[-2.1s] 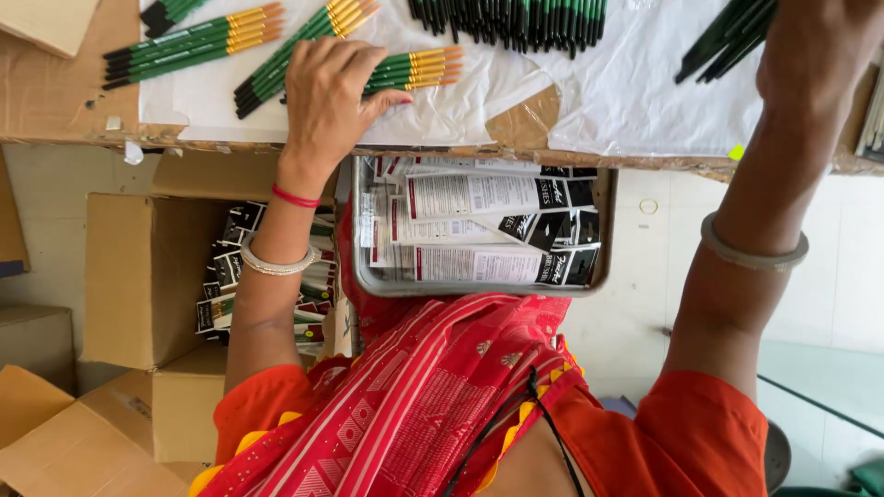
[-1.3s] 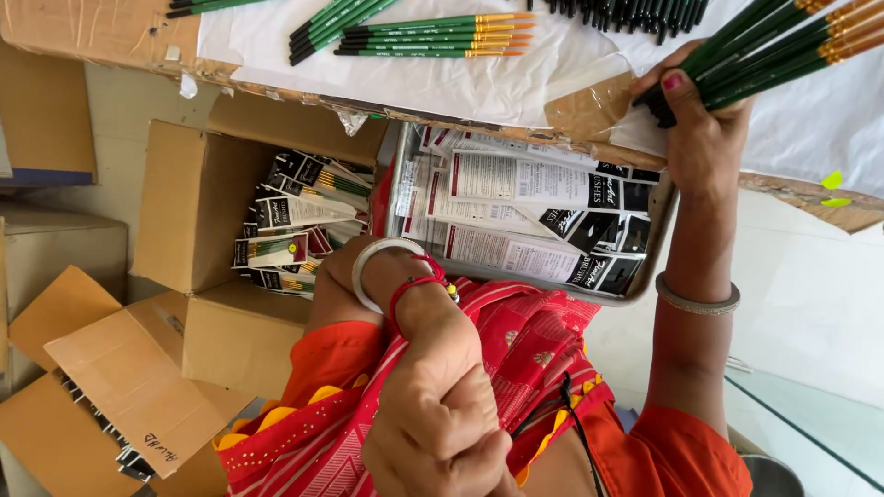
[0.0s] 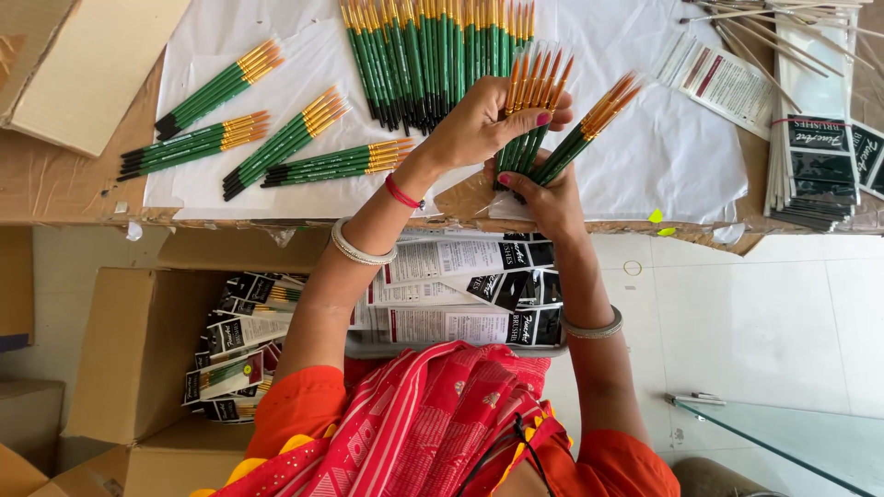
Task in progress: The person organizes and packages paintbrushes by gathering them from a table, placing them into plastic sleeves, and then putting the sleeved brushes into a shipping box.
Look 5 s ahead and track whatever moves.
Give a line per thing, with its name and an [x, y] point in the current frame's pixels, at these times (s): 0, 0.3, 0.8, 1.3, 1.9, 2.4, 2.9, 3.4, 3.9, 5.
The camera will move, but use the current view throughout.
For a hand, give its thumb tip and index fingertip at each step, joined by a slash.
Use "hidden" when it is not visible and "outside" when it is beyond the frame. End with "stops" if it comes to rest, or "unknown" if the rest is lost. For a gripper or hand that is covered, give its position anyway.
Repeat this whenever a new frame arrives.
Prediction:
bunch of green paintbrushes: [580, 135] [578, 136] [575, 137] [579, 138] [581, 142] [581, 142] [574, 138] [575, 137] [614, 147] [545, 133]
small set of green paintbrushes: [528, 121] [526, 120] [529, 127] [529, 130] [537, 131] [535, 134] [522, 129] [509, 128] [366, 135] [427, 182]
left hand: [548, 119]/[566, 98] [550, 129]/[564, 108] [554, 129]/[568, 112] [551, 113]/[554, 89] [531, 108]/[558, 81] [548, 122]/[558, 99] [549, 137]/[543, 118] [534, 120]/[545, 101] [458, 112]/[473, 128] [514, 112]/[530, 105]
right hand: [502, 176]/[499, 163] [499, 179]/[497, 164] [500, 181]/[498, 164] [505, 176]/[502, 163] [505, 180]/[501, 163] [504, 179]/[503, 166] [501, 178]/[502, 167] [502, 179]/[502, 164] [541, 147]/[531, 142] [521, 185]/[508, 180]

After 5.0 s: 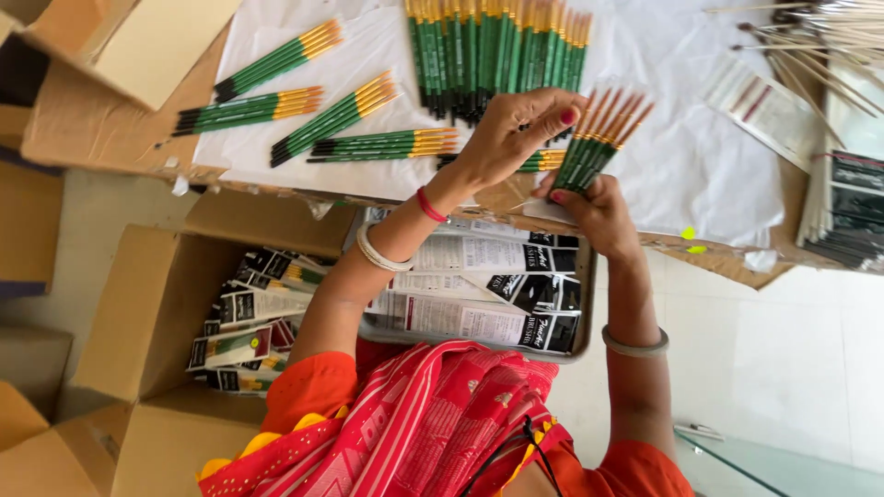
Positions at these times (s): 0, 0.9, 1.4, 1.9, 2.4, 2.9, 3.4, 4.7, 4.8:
bunch of green paintbrushes: [594, 145] [628, 145] [619, 145] [609, 142] [660, 183] stops
small set of green paintbrushes: hidden hidden hidden hidden hidden hidden [600, 64] [535, 134] [533, 131]
single green paintbrush: hidden hidden [613, 145] [624, 142] outside [607, 62] hidden hidden hidden
left hand: [570, 120]/[582, 116] [616, 145]/[629, 132] [613, 138]/[634, 126] [607, 137]/[624, 129] [638, 185]/[621, 182] [602, 187]/[606, 167] [486, 149]/[486, 135] [551, 132]/[565, 106] [553, 134]/[560, 107]
right hand: [558, 194]/[547, 187] [545, 197]/[540, 184] [549, 198]/[543, 183] [555, 196]/[549, 178] [821, 184]/[801, 161] [599, 81]/[612, 93] [594, 72]/[609, 70] [506, 193]/[498, 174] [505, 192]/[498, 174]

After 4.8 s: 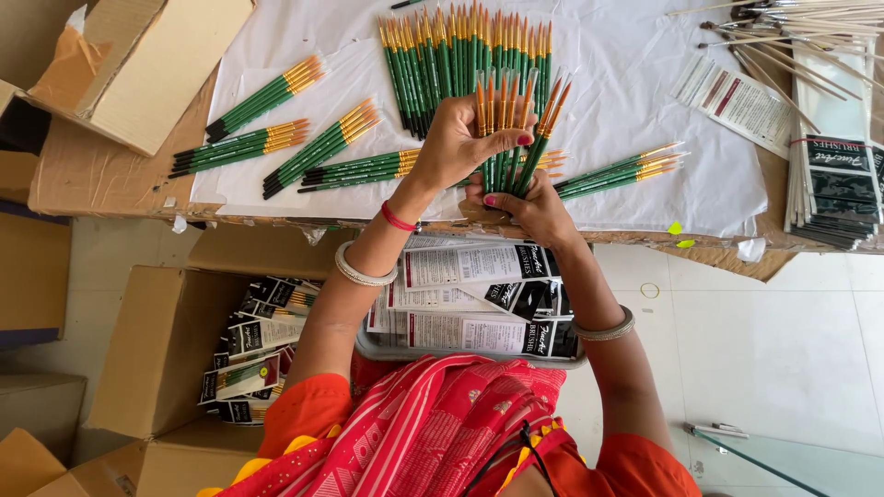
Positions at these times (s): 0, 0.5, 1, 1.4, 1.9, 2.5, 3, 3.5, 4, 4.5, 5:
small set of green paintbrushes: [506, 135] [499, 135] [494, 136] [493, 137] [448, 121] [444, 161] [530, 261] [584, 121] [565, 112] [674, 294] [777, 378]
few green paintbrushes: [543, 135] [540, 135] [538, 137] [541, 138] [565, 141] [580, 37] [591, 26] stops
left hand: [523, 137]/[528, 110] [525, 129]/[534, 107] [526, 133]/[530, 115] [519, 131]/[529, 117] [476, 125]/[489, 139] [474, 150]/[470, 183] [521, 264]/[542, 269] [467, 364]/[472, 344] [459, 388]/[466, 376] outside [593, 448]/[573, 416]
right hand: [486, 197]/[477, 180] [485, 198]/[483, 191] [486, 198]/[483, 193] [487, 197]/[486, 190] [499, 188]/[491, 163] [557, 99]/[555, 83] [498, 318]/[497, 293] [567, 99]/[568, 140] [536, 96]/[535, 136] [654, 280]/[628, 314] [784, 350]/[738, 373]

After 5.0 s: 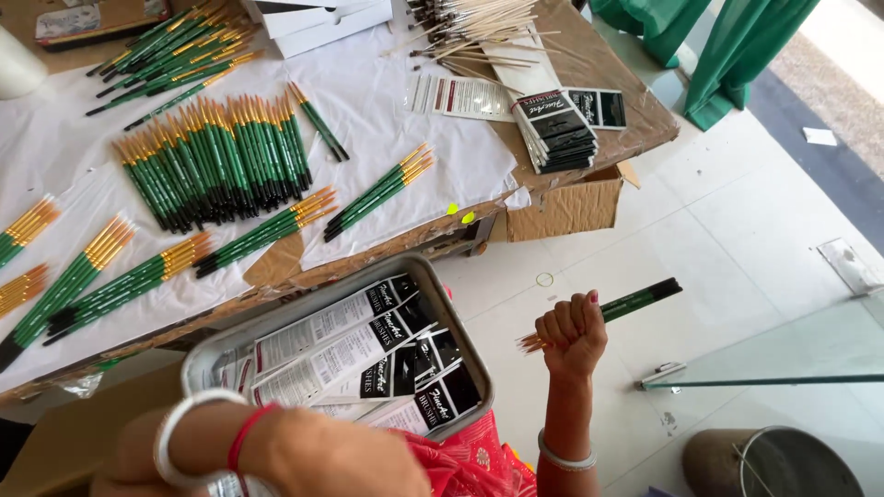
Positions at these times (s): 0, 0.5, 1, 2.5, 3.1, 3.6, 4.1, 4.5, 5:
small set of green paintbrushes: [605, 312] [551, 165] [557, 146] [632, 160] [451, 337] [400, 346] [381, 323] [245, 329] [244, 371]
printed plastic brush sleeve: [463, 98] [463, 98] [466, 103] [446, 99] [312, 388] [290, 434] [260, 434] [248, 413] [165, 393]
banded stack of brush sleeves: [543, 105] [543, 105] [528, 118] [534, 131] stops
left hand: [444, 465]/[433, 448] [474, 130]/[462, 98] [473, 134]/[458, 102] [457, 101]/[451, 65] [325, 399]/[228, 316] [333, 425]/[308, 390] [322, 424]/[312, 395] [306, 408]/[288, 396] [249, 395]/[224, 397]
right hand: [593, 289]/[582, 326] [531, 171]/[561, 151] [529, 168]/[568, 156] [557, 165]/[582, 135] [396, 376]/[396, 361] [355, 383]/[355, 373] [343, 337]/[363, 345] [206, 349]/[239, 357] [256, 365]/[264, 312]

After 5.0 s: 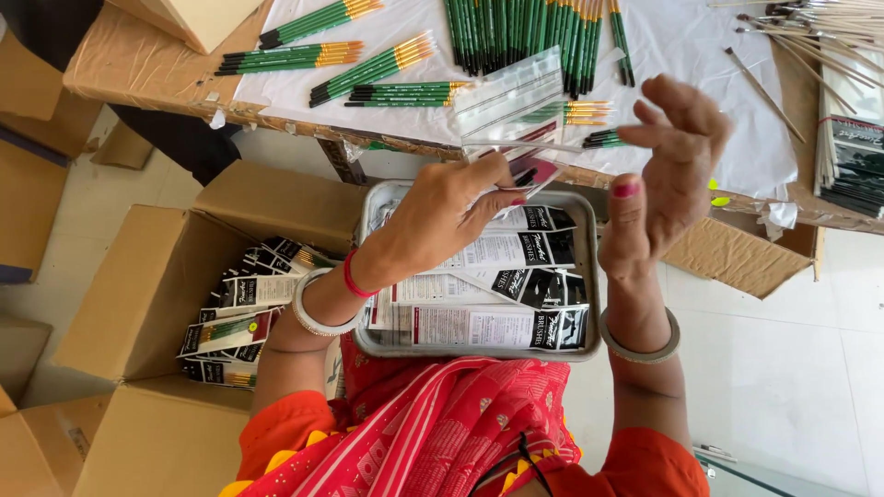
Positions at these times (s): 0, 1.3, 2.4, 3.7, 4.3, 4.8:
bunch of green paintbrushes: [605, 139] [605, 139] [605, 139] [642, 181] [533, 190] hidden
small set of green paintbrushes: [522, 177] hidden [497, 253] [497, 253] [497, 253] hidden
printed plastic brush sleeve: [508, 145] [479, 237] [505, 248] stops
printed plastic brush sleeve: hidden [419, 160] [495, 282] [523, 192] [528, 158] [525, 231]
left hand: [518, 200]/[500, 186] [418, 204]/[422, 161] [480, 270]/[482, 262] [527, 227]/[532, 207] [526, 213]/[512, 205] [524, 216]/[511, 211]
right hand: [612, 178]/[616, 135] [507, 270]/[501, 246] [618, 195]/[613, 181] [583, 163]/[577, 198] [579, 214]/[581, 182] [509, 279]/[506, 263]

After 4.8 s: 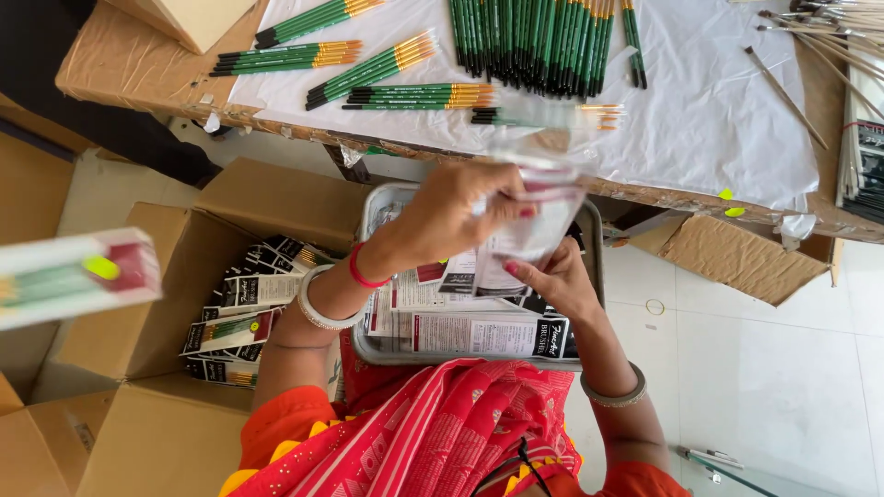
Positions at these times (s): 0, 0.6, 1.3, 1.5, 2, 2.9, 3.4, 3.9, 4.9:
small set of green paintbrushes: [546, 117] [546, 117] [546, 117] [546, 117] [540, 114] [557, 162] [491, 146] [487, 199] [484, 244]
printed plastic brush sleeve: [525, 221] [514, 272] [496, 331] stops
printed plastic brush sleeve: hidden [439, 245] [497, 232] [485, 246] [473, 268] [464, 191] [458, 185] [507, 231] [485, 297]
left hand: [524, 206]/[510, 200] [437, 215]/[447, 154] [503, 306]/[504, 276] [492, 316]/[494, 304] [502, 344]/[515, 329] [472, 209]/[482, 193] [488, 192]/[478, 172] [510, 236]/[499, 204] [470, 272]/[482, 226]
right hand: [508, 271]/[505, 254] [517, 294]/[508, 287] [524, 258]/[517, 273] [547, 199]/[529, 195] [535, 128]/[562, 119] [512, 156]/[518, 187] [499, 138]/[494, 107] [513, 259]/[512, 219] [520, 300]/[544, 258]

